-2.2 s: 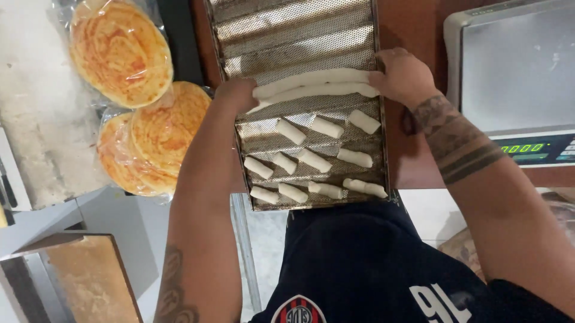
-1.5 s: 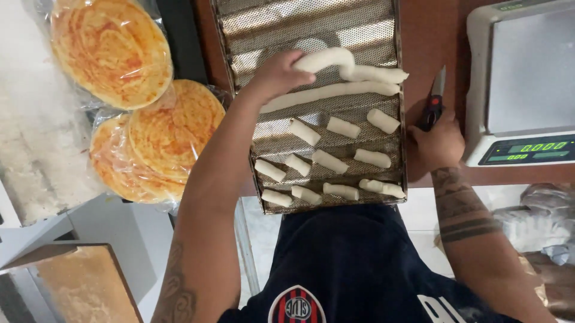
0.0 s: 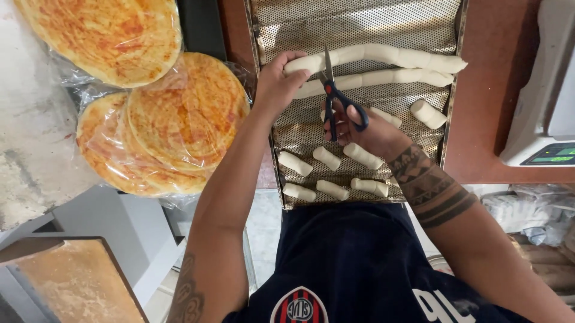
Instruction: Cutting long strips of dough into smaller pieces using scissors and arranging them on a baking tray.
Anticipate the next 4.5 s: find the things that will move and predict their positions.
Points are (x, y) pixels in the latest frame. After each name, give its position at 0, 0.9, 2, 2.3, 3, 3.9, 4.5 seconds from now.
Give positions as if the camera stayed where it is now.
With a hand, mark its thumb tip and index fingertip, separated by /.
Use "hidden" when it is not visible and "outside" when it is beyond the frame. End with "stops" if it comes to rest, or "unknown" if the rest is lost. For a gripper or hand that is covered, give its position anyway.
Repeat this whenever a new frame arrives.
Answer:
blue and red scissors: (333, 92) (378, 93) (441, 84) (453, 90) (339, 122) (385, 117) (427, 121)
long dough strip: (373, 53) (389, 56) (441, 59) hidden hidden hidden hidden
long dough strip: (373, 78) (373, 78) (373, 78) (373, 78) (371, 79) (384, 78) (400, 77)
short dough piece: hidden hidden hidden (385, 23) (384, 39) stops
left hand: (308, 75)/(308, 58) (349, 63)/(356, 46) (407, 60)/(412, 51) (389, 47)/(389, 6) (313, 101)/(311, 89) (354, 89)/(357, 79) (381, 89)/(387, 69)
right hand: (351, 111)/(321, 108) (381, 110)/(356, 111) (442, 102)/(404, 101) (436, 115)/(418, 105) (339, 134)/(331, 140) (385, 133)/(373, 138) (427, 136)/(410, 142)

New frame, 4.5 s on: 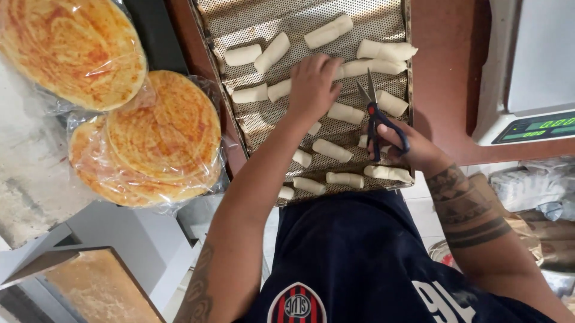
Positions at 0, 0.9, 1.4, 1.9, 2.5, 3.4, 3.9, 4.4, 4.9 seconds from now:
blue and red scissors: (374, 111) (450, 49) (450, 40) stops
short dough piece: (271, 53) (271, 53) (271, 53) (271, 53) (271, 53) (271, 53) (271, 53) (265, 59) (323, 73)
short dough piece: (250, 94) (250, 94) (250, 94) (250, 94) (254, 92) (232, 153) (287, 90) (290, 86) (290, 86)
short dough piece: (280, 90) (280, 90) (280, 90) (280, 90) (285, 93) (242, 101) (247, 96) stops
short dough piece: hidden (290, 111) (263, 149) (269, 128) stops
left hand: (337, 82)/(338, 63) (297, 125)/(291, 107) (275, 154)/(265, 145) (264, 127)/(253, 124) (252, 100)/(250, 85) (231, 156)/(233, 147) (257, 142)/(270, 135) (256, 153)/(263, 147) (262, 144)/(270, 140)
right hand: (377, 126)/(366, 133) (432, 80)/(459, 57) (327, 102)/(327, 90) (308, 147)/(308, 140) (286, 102)/(288, 85) (238, 119)/(240, 116) (282, 103)/(295, 89) (277, 61)/(268, 48) (317, 87)/(337, 74)

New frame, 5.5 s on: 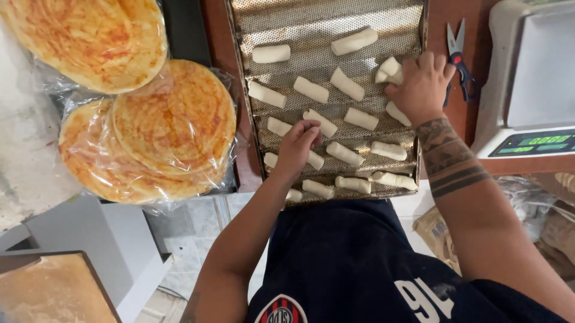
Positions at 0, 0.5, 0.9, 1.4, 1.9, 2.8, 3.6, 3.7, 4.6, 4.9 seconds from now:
short dough piece: (393, 67) (364, 127) (386, 70) (388, 72) stops
short dough piece: (385, 77) (321, 128) (301, 135) (301, 136) (296, 136) (295, 136) (259, 132) (266, 129) (290, 42) (295, 46)
left hand: (314, 130)/(320, 127) (328, 127)/(330, 127) (312, 133)/(315, 138) (310, 135)/(314, 141) (303, 137)/(307, 136) (302, 139)/(306, 132) (254, 129)/(263, 114) (260, 128)/(259, 110) (278, 138)/(285, 131) (275, 139)/(284, 132)
right hand: (388, 86)/(407, 76) (358, 136)/(362, 125) (390, 79)/(399, 74) (359, 101)/(380, 70) (350, 93)/(359, 77) (290, 76)/(291, 71) (257, 122)/(258, 128) (263, 131)/(275, 139) (296, 52)/(300, 45) (349, 45)/(345, 38)

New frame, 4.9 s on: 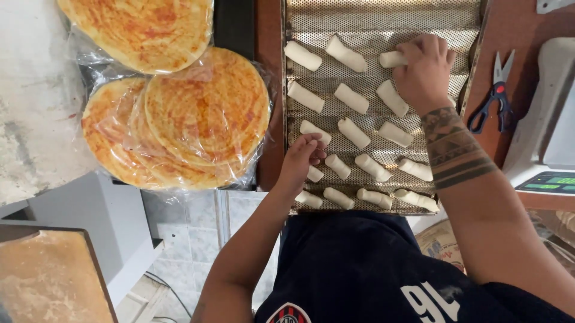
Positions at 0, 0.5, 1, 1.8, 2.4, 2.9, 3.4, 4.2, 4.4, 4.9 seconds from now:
long dough strip: hidden hidden hidden (384, 322) outside outside outside (448, 186) (448, 169) (453, 173)
short dough piece: (398, 58) (387, 44) (394, 50) stops
left hand: (313, 144)/(323, 138) (313, 147)/(322, 139) (353, 166)/(358, 161) (412, 285)/(412, 279) outside/(419, 322) outside/(413, 317) outside (426, 226)/(418, 213) (450, 216)/(440, 195) (427, 198)/(419, 174)
right hand: (403, 61)/(401, 54) (382, 54)/(393, 45) (417, 200)/(430, 192) outside outside outside outside (488, 220)/(498, 211) (483, 184)/(492, 163) (468, 118)/(499, 103)

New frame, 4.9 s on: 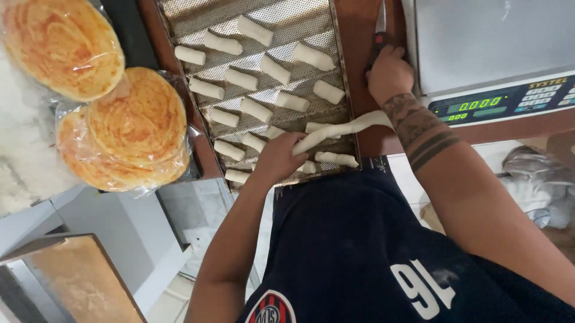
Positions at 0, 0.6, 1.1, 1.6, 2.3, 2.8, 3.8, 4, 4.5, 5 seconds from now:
blue and red scissors: (379, 40) (361, 169) (332, 176) (316, 155) (394, 156) (387, 152) (391, 158) (389, 152) (388, 141) (370, 2)
long dough strip: (346, 128) (348, 127) (349, 128) (350, 126) (370, 122) (370, 122) (370, 122) (386, 119) hidden hidden
short dough piece: hidden hidden hidden hidden (307, 25) (294, 19) stops
short dough piece: hidden hidden hidden hidden hidden hidden hidden hidden (361, 112) (333, 124)
left hand: (309, 156)/(306, 136) (293, 129)/(298, 132) (296, 135)/(300, 132) (296, 143)/(297, 136) (289, 20)/(309, 21) (328, 93)/(326, 90) (380, 101)/(388, 82) (364, 127)/(372, 111) (355, 120)/(361, 108) (345, 126)/(337, 120)
right hand: (371, 72)/(392, 49) (343, 190)/(346, 181) (351, 196)/(334, 189) (326, 168)/(320, 172) (388, 180)/(389, 170) (387, 173)/(378, 165) (392, 174)/(378, 185) (387, 160)/(372, 162) (378, 159)/(381, 147) (362, 34)/(382, 12)

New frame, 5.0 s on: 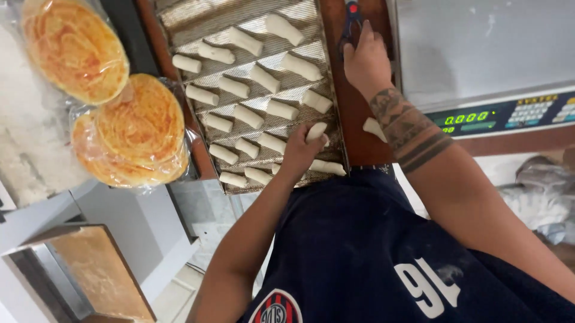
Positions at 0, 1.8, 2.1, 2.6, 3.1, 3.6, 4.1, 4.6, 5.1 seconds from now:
blue and red scissors: (352, 13) outside stops
short dough piece: (315, 133) (219, 144) (216, 127) (227, 109) (227, 98) (235, 81) hidden hidden hidden
left hand: (326, 135)/(321, 129) (221, 145)/(228, 134) (203, 126)/(215, 112) (197, 135)/(206, 125) (212, 156)/(218, 149) (208, 160)/(213, 154) (207, 168)/(212, 162) (215, 159)/(217, 154) (238, 147)/(242, 141)

